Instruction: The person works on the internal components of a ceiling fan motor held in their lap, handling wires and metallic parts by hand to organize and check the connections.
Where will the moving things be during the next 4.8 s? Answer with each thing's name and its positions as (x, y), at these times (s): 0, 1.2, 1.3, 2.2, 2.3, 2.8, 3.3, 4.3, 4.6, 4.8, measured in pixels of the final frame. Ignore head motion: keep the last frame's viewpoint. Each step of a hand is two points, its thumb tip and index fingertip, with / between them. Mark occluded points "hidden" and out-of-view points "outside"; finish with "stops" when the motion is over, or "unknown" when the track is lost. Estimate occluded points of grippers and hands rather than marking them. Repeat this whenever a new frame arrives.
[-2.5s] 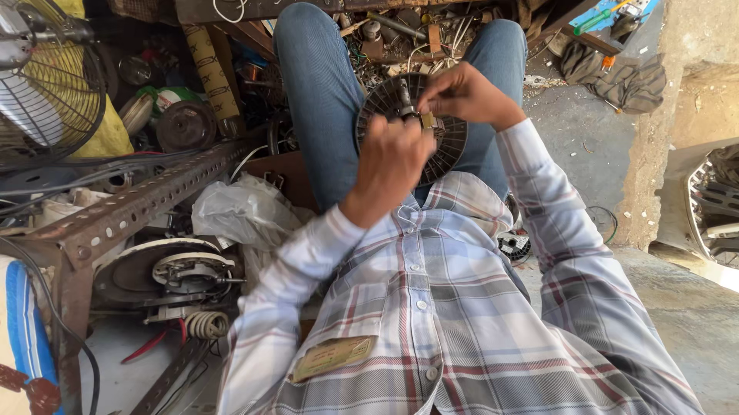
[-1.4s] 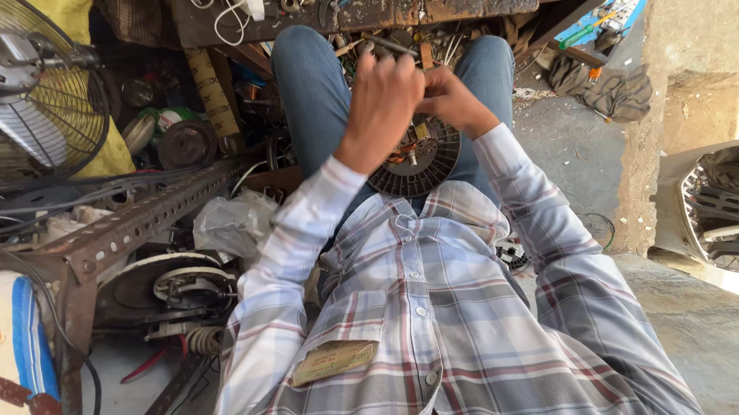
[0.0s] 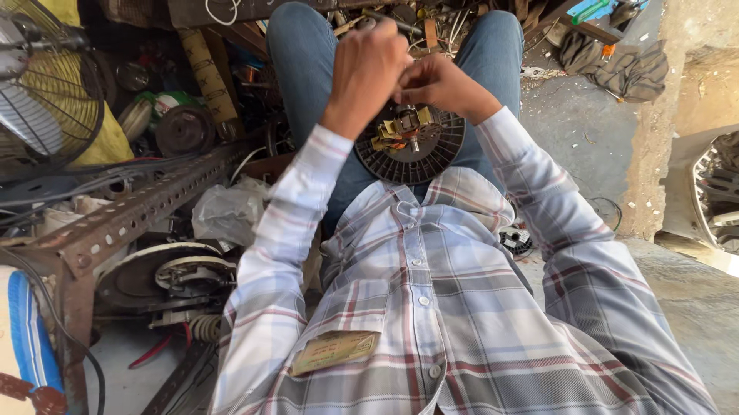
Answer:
fan motor with black ribbed disc: (409, 129) (406, 121) (408, 122) (405, 117) (406, 117) (409, 123) (404, 116) (410, 120) (403, 112) (404, 111)
left hand: (400, 49)/(389, 56) (391, 60)/(385, 58) (411, 42)/(404, 46) (387, 104)/(369, 115) (384, 86)/(367, 91) (418, 44)/(409, 58) (410, 174)/(408, 160) (418, 54)/(409, 63) (410, 152)/(417, 132) (418, 151)/(418, 132)
right hand: (398, 99)/(395, 94) (434, 92)/(448, 106) (417, 86)/(418, 85) (416, 159)/(411, 133) (415, 161)/(409, 134) (408, 87)/(402, 80) (425, 119)/(431, 128) (410, 88)/(403, 82) (423, 100)/(415, 95) (420, 95)/(414, 90)

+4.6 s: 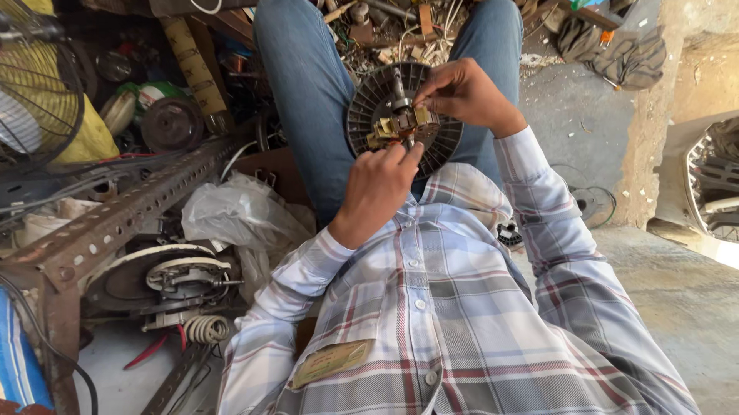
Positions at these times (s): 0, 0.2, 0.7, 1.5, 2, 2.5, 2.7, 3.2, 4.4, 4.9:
left hand: (412, 161)/(419, 141) (421, 161)/(420, 141) (430, 170)/(424, 143) (399, 109)/(382, 114) (404, 105)/(385, 109) (399, 96)/(383, 98) (412, 85)/(398, 87) (391, 80)/(380, 82) (433, 164)/(424, 144) (386, 147)/(375, 149)
right hand: (425, 106)/(417, 101) (422, 101)/(417, 96) (420, 98)/(418, 96) (419, 167)/(413, 142) (420, 157)/(421, 146) (421, 156)/(418, 143) (422, 154)/(425, 142) (435, 126)/(430, 116) (413, 95)/(411, 92) (418, 165)/(411, 144)

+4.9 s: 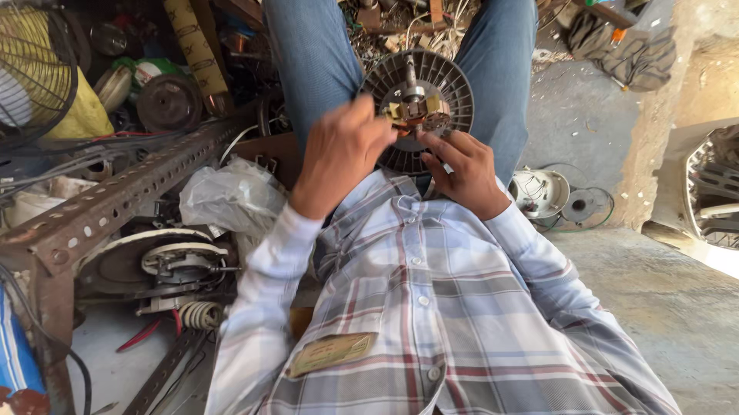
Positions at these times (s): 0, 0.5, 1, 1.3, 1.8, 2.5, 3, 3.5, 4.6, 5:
left hand: (394, 136)/(383, 137) (422, 43)/(410, 41) (412, 158)/(420, 147) (398, 137)/(387, 139) (438, 49)/(416, 49) (407, 139)/(403, 137) (399, 51)/(386, 58) (425, 66)/(409, 74) (411, 57)/(398, 59) (432, 71)/(420, 82)
right hand: (425, 155)/(420, 134) (420, 81)/(418, 71) (432, 84)/(423, 81) (423, 151)/(418, 130) (413, 84)/(410, 73) (424, 152)/(428, 133) (424, 155)/(431, 137) (417, 86)/(410, 77) (432, 137)/(437, 125) (425, 85)/(419, 78)

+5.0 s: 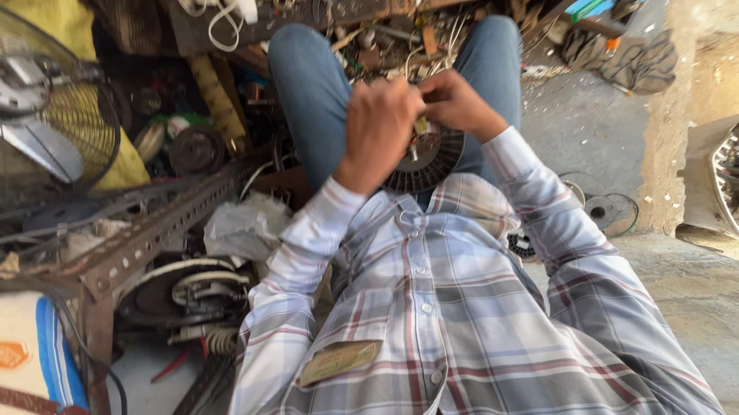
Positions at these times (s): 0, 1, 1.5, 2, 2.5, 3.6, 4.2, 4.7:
left hand: (415, 96)/(405, 107) (389, 74)/(379, 79) (412, 149)/(409, 156) (387, 139)/(374, 147) (411, 60)/(406, 69) (375, 106)/(363, 112) (415, 126)/(410, 130) (391, 143)/(381, 142)
right hand: (413, 109)/(407, 103) (430, 112)/(435, 114) (412, 107)/(403, 106) (420, 166)/(407, 150) (400, 101)/(400, 97) (423, 168)/(414, 153) (413, 106)/(407, 103) (417, 172)/(413, 150)

